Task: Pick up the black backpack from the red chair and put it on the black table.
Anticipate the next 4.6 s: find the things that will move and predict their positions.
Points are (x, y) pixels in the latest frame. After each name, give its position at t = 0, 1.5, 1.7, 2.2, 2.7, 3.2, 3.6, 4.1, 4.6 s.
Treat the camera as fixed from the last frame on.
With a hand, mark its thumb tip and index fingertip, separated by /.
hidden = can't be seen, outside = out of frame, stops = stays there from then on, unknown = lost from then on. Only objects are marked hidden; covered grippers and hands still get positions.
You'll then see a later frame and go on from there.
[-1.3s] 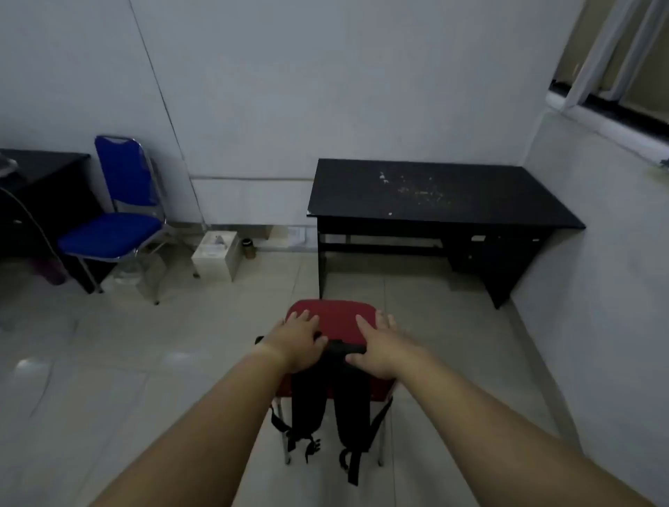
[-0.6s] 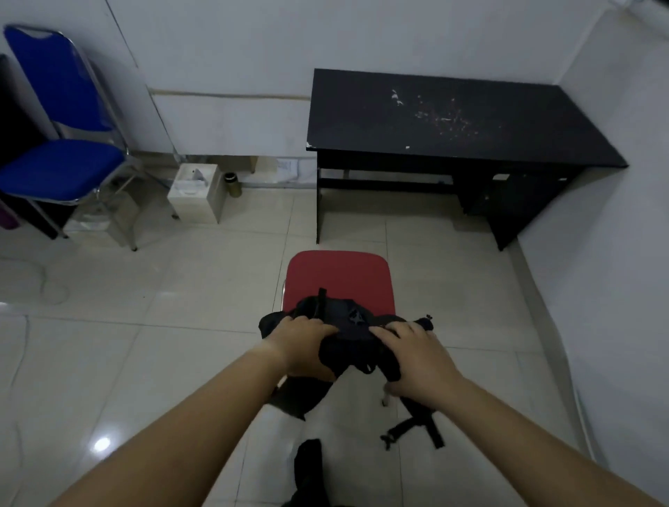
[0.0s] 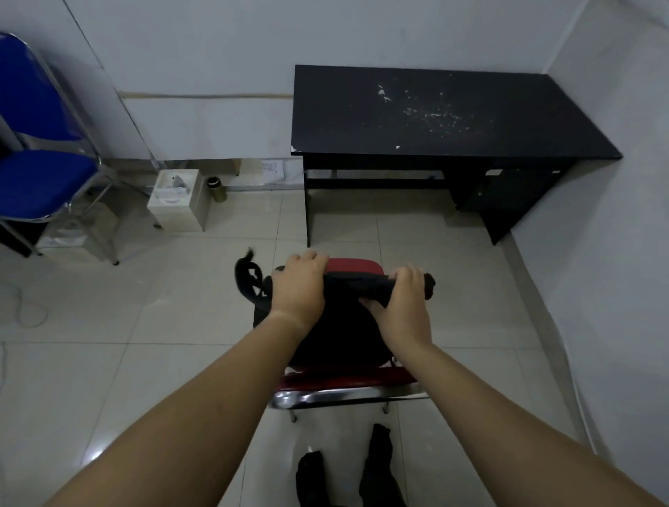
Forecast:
black backpack: (341, 317) (353, 332) (392, 306) (581, 226) (658, 138) (664, 40) (646, 9) outside (556, 84)
left hand: (315, 281)/(323, 273) (314, 306)/(313, 309) (351, 264)/(346, 265) (524, 178)/(514, 178) (619, 81)/(605, 85) outside outside outside (567, 111)/(547, 94)
right hand: (360, 296)/(388, 283) (386, 314)/(387, 298) (427, 276)/(424, 266) (620, 195)/(605, 185) outside outside outside outside (565, 116)/(570, 100)

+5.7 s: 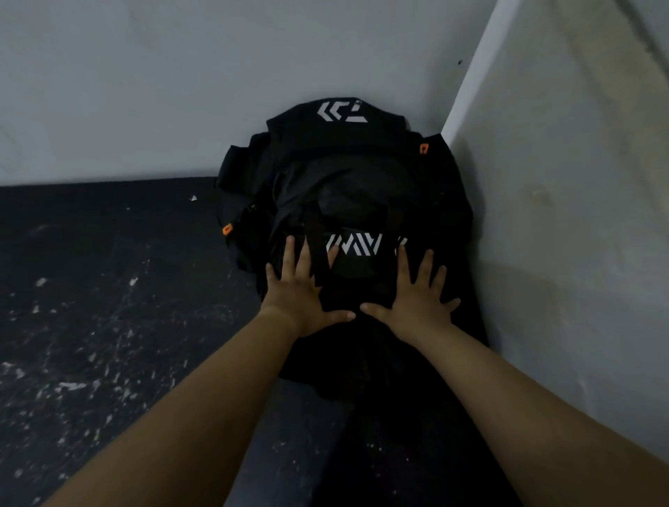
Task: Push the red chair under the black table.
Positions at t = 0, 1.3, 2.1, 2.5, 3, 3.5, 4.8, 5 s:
black backpack: (348, 235) (337, 274) stops
right hand: (358, 305)/(404, 245) outside unknown

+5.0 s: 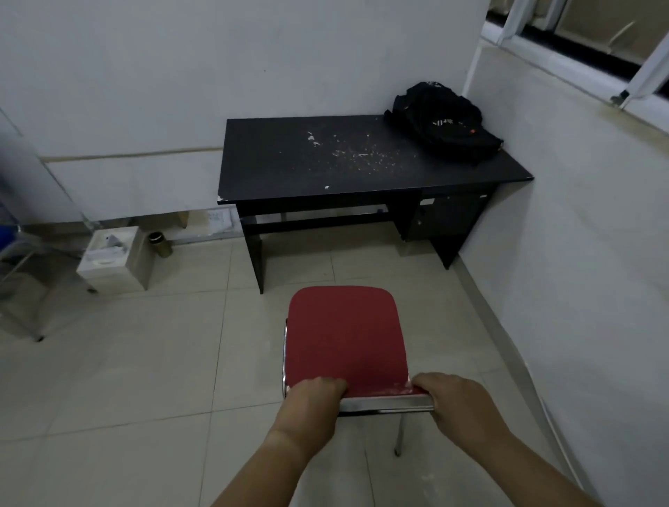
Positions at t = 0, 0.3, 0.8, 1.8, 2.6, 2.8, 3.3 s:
red chair with chrome frame: (346, 350) (353, 321) (364, 262) (368, 211) (359, 182) (360, 180) (365, 183)
left hand: (318, 402)/(339, 397) (329, 365)/(345, 361) (332, 293)/(342, 291) (332, 235)/(338, 233) (330, 185)/(337, 181) (332, 185)/(338, 182) (339, 188)/(336, 175)
right hand: (443, 413)/(419, 401) (442, 376)/(423, 367) (421, 306)/(412, 297) (396, 242)/(388, 233) (382, 178)/(379, 175) (385, 174)/(381, 175) (387, 181)/(385, 172)

